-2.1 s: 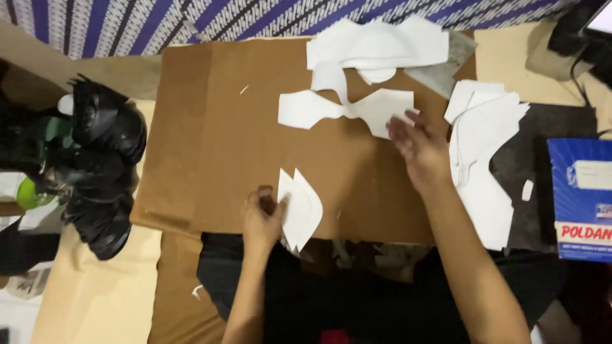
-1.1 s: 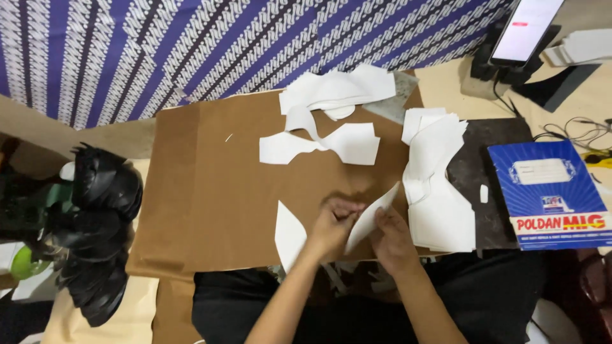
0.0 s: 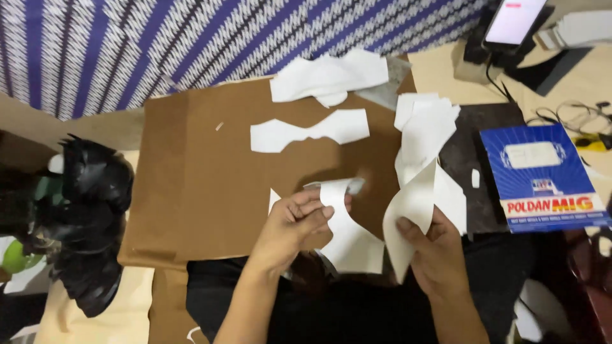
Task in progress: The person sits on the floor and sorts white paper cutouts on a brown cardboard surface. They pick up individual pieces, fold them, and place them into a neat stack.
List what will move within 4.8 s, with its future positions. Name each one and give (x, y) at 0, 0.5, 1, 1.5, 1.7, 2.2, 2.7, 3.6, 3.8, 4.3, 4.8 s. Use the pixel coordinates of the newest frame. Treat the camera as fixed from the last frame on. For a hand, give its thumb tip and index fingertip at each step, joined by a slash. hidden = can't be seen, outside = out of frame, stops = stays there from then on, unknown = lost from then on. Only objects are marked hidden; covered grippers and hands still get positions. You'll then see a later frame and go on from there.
white leaf-shaped cutout: (409, 215) (391, 254) (399, 260) (396, 262) (397, 265) (396, 273) (382, 292) (373, 290) (370, 287) (367, 292) (363, 302)
white bow-tie-shaped cutout: (339, 215) (345, 262) (355, 260) (355, 260) (355, 263) (356, 259) (354, 266) (359, 257) (359, 255) (359, 258) (363, 263)
left hand: (332, 210)/(337, 199) (340, 258)/(355, 246) (348, 266)/(352, 268) (349, 270)/(358, 266) (349, 270)/(364, 262) (357, 281)/(359, 259) (350, 292)/(350, 284) (356, 294)/(358, 284) (353, 291)/(355, 287) (358, 296)/(356, 285) (358, 295)/(345, 294)
right hand: (401, 222)/(406, 201) (378, 267)/(384, 245) (381, 273)/(391, 250) (378, 273)/(388, 253) (377, 273)/(388, 253) (375, 283)/(385, 263) (370, 296)/(367, 290) (369, 294)/(363, 287) (367, 294)/(364, 287) (368, 298)/(379, 308) (364, 298)/(366, 285)

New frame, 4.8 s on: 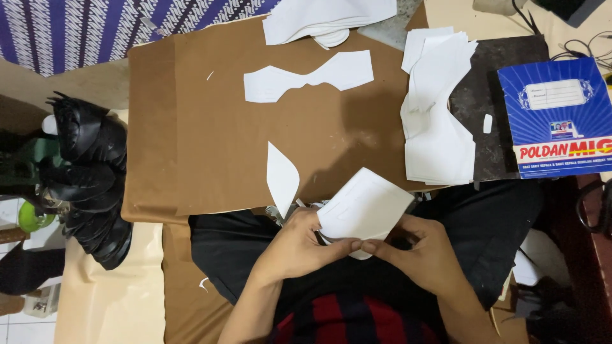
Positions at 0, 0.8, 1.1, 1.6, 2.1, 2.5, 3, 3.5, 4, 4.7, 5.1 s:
white leaf-shaped cutout: (363, 248) (376, 237) (370, 236) (375, 209) (372, 202) (372, 201) (373, 195) (366, 192) (358, 193) stops
white bow-tie-shaped cutout: (363, 210) (369, 197) (366, 196) (354, 200) (354, 216) (354, 217) (356, 218) (354, 218) (347, 212) (347, 205) (346, 195)
left hand: (358, 241)/(345, 241) (359, 236)/(356, 225) (370, 214)/(353, 220) (345, 198)/(342, 218) (351, 198)/(337, 220) (353, 200)/(337, 223) (368, 208)/(359, 208) (355, 190)/(351, 190) (327, 185)/(328, 191) (336, 200)/(333, 200) (336, 199)/(339, 197)
right hand: (365, 245)/(367, 233) (393, 206)/(402, 218) (359, 213)/(365, 202) (361, 197)/(367, 180) (358, 205)/(365, 179) (361, 205)/(369, 178) (365, 199)/(379, 175) (369, 214)/(379, 177) (372, 213)/(380, 213) (361, 214)/(361, 200) (344, 235)/(347, 214)

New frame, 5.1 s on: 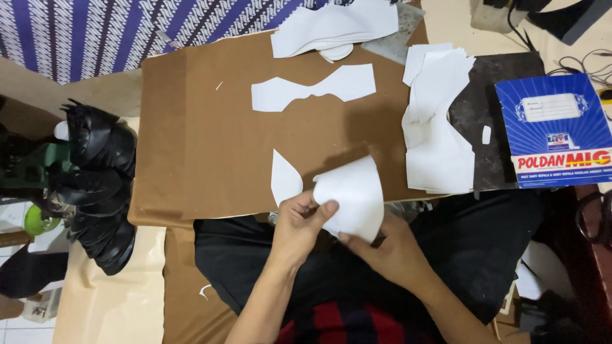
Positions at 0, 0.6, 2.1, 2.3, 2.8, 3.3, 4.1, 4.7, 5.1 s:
white leaf-shaped cutout: (358, 196) (365, 219) (357, 202) (352, 201) (366, 222) (355, 145) (333, 28) stops
white leaf-shaped cutout: (286, 179) (286, 179) (286, 179) (286, 179) (286, 179) (286, 179) (286, 179) (307, 180) (370, 202)
white bow-tie-shaped cutout: (346, 199) (354, 190) (346, 225) (340, 211) (351, 220) (351, 130) (332, 21) stops
left hand: (336, 202)/(339, 201) (350, 227)/(339, 225) (357, 209)/(352, 205) (347, 200)/(346, 204) (348, 235)/(316, 228) (319, 139)/(317, 134) (274, 110)/(269, 119) (303, 174)/(300, 174) (344, 158)/(341, 148)
right hand: (343, 238)/(346, 218) (366, 219)/(367, 212) (354, 210)/(356, 209) (353, 219)/(360, 219) (386, 189)/(365, 195) (387, 129)/(382, 124) (362, 74)/(361, 76) (331, 171)/(331, 166) (356, 188)/(352, 174)

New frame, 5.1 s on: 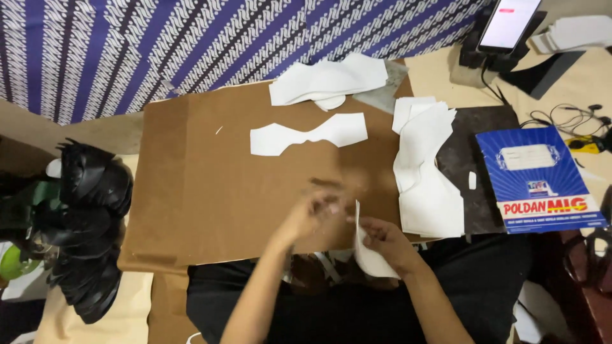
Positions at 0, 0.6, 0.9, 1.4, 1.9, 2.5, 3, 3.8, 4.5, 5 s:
white leaf-shaped cutout: (368, 250) (378, 241) (384, 261) (362, 274) (399, 257) (403, 275) (402, 277) (384, 302) (379, 303) (373, 299)
white bow-tie-shaped cutout: (309, 136) (308, 132) (326, 176) (349, 233) (347, 238) (357, 252) (357, 256) (362, 258) (362, 265) (362, 258)
left hand: (341, 206)/(338, 195) (268, 131)/(262, 135) (316, 153)/(314, 146) (340, 244)/(349, 224) (342, 260)/(341, 246) (352, 280)/(358, 264) (354, 282)/(363, 265) (359, 301)/(359, 277) (356, 304)/(355, 293) (357, 303)/(356, 289)
right hand: (354, 236)/(350, 221) (373, 242)/(370, 232) (371, 266)/(373, 258) (354, 291)/(353, 276) (393, 255)/(395, 244) (385, 285)/(391, 265) (382, 287)/(390, 265) (374, 302)/(373, 295) (372, 308)/(367, 296) (371, 304)/(370, 299)

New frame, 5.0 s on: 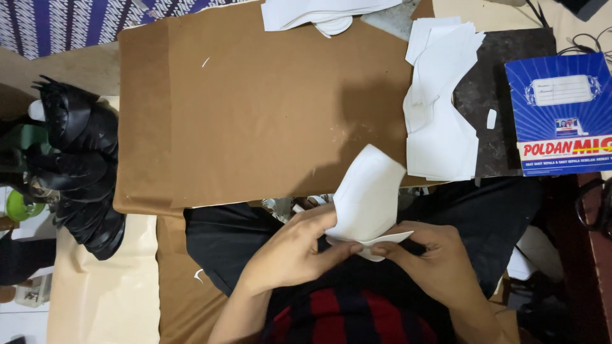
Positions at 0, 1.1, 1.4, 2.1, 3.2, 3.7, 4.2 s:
white leaf-shaped cutout: (377, 242) (368, 249) (366, 248) (359, 200) (374, 198) stops
white bow-tie-shaped cutout: (365, 201) (368, 210) (368, 216) (350, 158) (355, 210) (352, 208) (357, 213)
left hand: (360, 245)/(359, 231) (364, 242)/(364, 226) (362, 241)/(364, 219) (359, 186)/(353, 176) (342, 189)/(341, 205) (353, 201)/(339, 212) (348, 191)/(345, 205)
right hand: (374, 247)/(373, 241) (374, 246)/(377, 214) (362, 244)/(367, 228) (368, 152)/(380, 135) (357, 196)/(362, 176) (359, 199)/(374, 177) (369, 204)/(379, 179)

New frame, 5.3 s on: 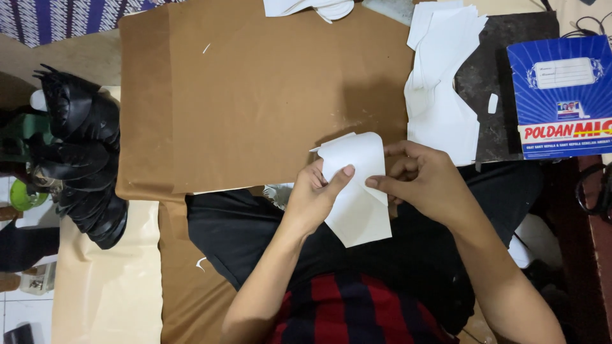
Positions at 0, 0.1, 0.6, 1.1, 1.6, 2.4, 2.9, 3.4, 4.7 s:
white leaf-shaped cutout: (362, 167) (361, 166) (355, 169) (347, 169) (356, 173) (362, 193) (364, 202) (373, 183) (348, 205)
white bow-tie-shaped cutout: (352, 193) (352, 194) (348, 188) (344, 194) (341, 178) (350, 159) (353, 175) (361, 160) (337, 196)
left hand: (353, 158)/(349, 166) (356, 161)/(353, 169) (335, 166)/(331, 172) (358, 176)/(350, 170) (328, 170)/(329, 171) (345, 193)/(342, 194) (341, 200)/(330, 200) (354, 197)/(345, 206) (322, 188)/(325, 191)
right hand: (372, 184)/(376, 157) (372, 186)/(377, 158) (364, 190)/(370, 170) (361, 179)/(362, 173) (356, 191)/(361, 186) (354, 181)/(361, 177) (373, 174)/(383, 183) (356, 163)/(371, 153) (363, 178)/(361, 166)

